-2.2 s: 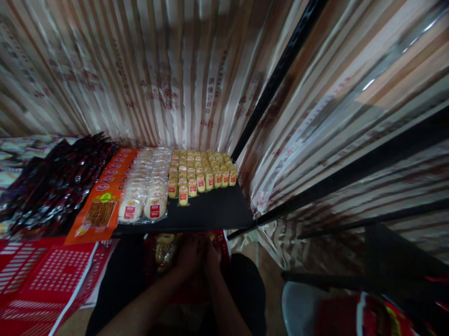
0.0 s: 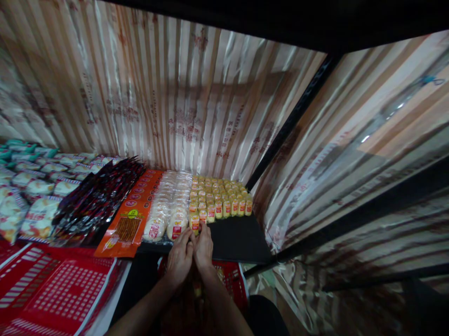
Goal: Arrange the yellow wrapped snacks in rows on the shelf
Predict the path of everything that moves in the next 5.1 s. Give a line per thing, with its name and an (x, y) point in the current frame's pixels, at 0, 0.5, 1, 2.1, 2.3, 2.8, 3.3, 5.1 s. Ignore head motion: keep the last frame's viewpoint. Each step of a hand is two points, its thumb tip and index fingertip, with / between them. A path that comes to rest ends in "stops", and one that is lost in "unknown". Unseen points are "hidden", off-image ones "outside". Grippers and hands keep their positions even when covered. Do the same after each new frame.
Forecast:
left hand: (189, 244)/(193, 231) (193, 245)/(195, 233) (196, 241)/(195, 229) (200, 243)/(198, 230) (201, 243)/(198, 229) (202, 240)/(199, 228) (201, 240)/(199, 228) (206, 267)/(204, 266)
right hand: (196, 232)/(199, 222) (198, 235)/(197, 227) (205, 233)/(204, 220) (203, 238)/(198, 222) (203, 238)/(198, 222) (205, 237)/(203, 220) (204, 236)/(204, 219) (213, 278)/(207, 273)

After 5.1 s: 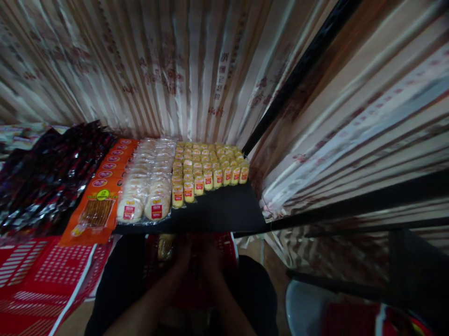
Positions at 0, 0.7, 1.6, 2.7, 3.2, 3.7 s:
yellow wrapped snack: hidden (196, 255) (206, 223) (204, 195) (213, 185) (211, 187)
right hand: (204, 245)/(199, 240) (211, 262)/(203, 260) (206, 232)/(210, 218) (202, 200)/(209, 191) (209, 190)/(218, 183) (212, 190)/(215, 186)

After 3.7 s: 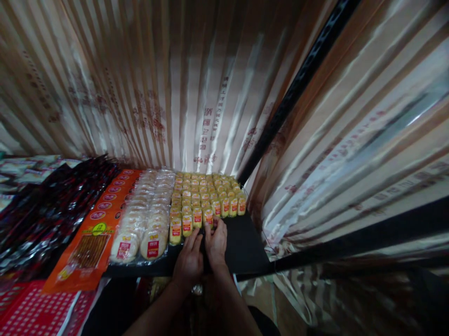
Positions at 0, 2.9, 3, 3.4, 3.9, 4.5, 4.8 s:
yellow wrapped snack: hidden hidden hidden (191, 309) (190, 305) (197, 259) (201, 240)
left hand: (196, 252)/(202, 236) (184, 296)/(189, 287) (182, 303)/(190, 291) (188, 313)/(188, 294) (188, 310)/(188, 298) (191, 270)/(193, 258) (195, 254)/(197, 238)
right hand: (209, 224)/(212, 219) (196, 293)/(190, 284) unknown

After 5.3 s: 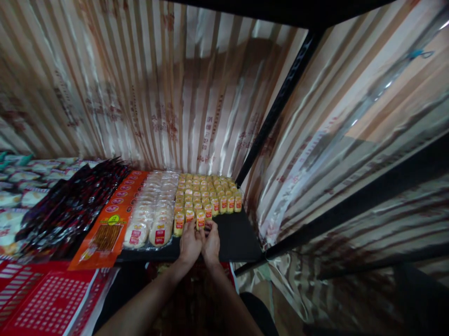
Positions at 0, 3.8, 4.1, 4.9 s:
yellow wrapped snack: hidden (196, 298) (208, 298) (227, 246)
left hand: (196, 232)/(196, 219) (196, 288)/(190, 276) (207, 292)/(200, 287) (221, 257)/(218, 251)
right hand: (203, 229)/(206, 223) (199, 308)/(195, 289) (213, 302)/(204, 283) (230, 249)/(233, 236)

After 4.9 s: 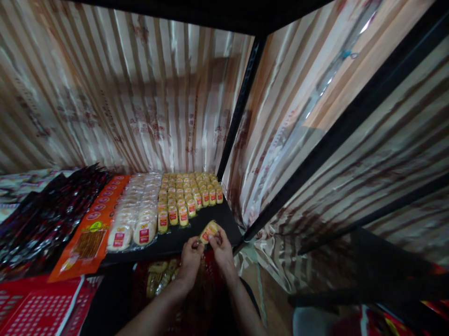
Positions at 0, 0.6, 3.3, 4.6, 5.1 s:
yellow wrapped snack: (208, 232) (202, 207) stops
yellow wrapped snack: hidden hidden (194, 269) (203, 242) (207, 236)
left hand: (203, 243)/(201, 238) (201, 231)/(207, 219) (193, 277)/(191, 269) (194, 238)/(198, 240) (208, 231)/(206, 232)
right hand: (210, 234)/(213, 223) (204, 209)/(205, 204) (201, 269)/(195, 261) (210, 249)/(208, 240) (213, 239)/(212, 233)

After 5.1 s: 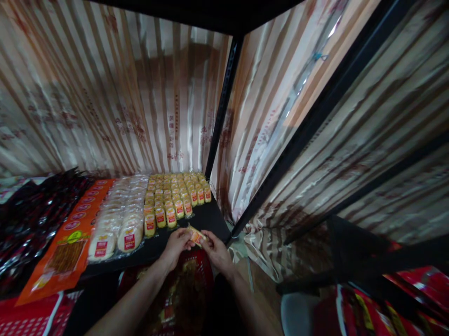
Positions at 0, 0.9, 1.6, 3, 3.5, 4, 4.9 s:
yellow wrapped snack: (196, 236) (201, 204) (196, 202) stops
yellow wrapped snack: hidden hidden hidden hidden hidden (178, 273) (189, 255)
left hand: (195, 232)/(193, 233) (196, 212)/(199, 207) (193, 214)/(197, 207) unknown
right hand: (201, 240)/(200, 233) (201, 210)/(205, 205) (198, 209)/(197, 205) (183, 305)/(178, 299) (182, 293)/(177, 291) (188, 282)/(181, 275) (194, 257)/(195, 256)

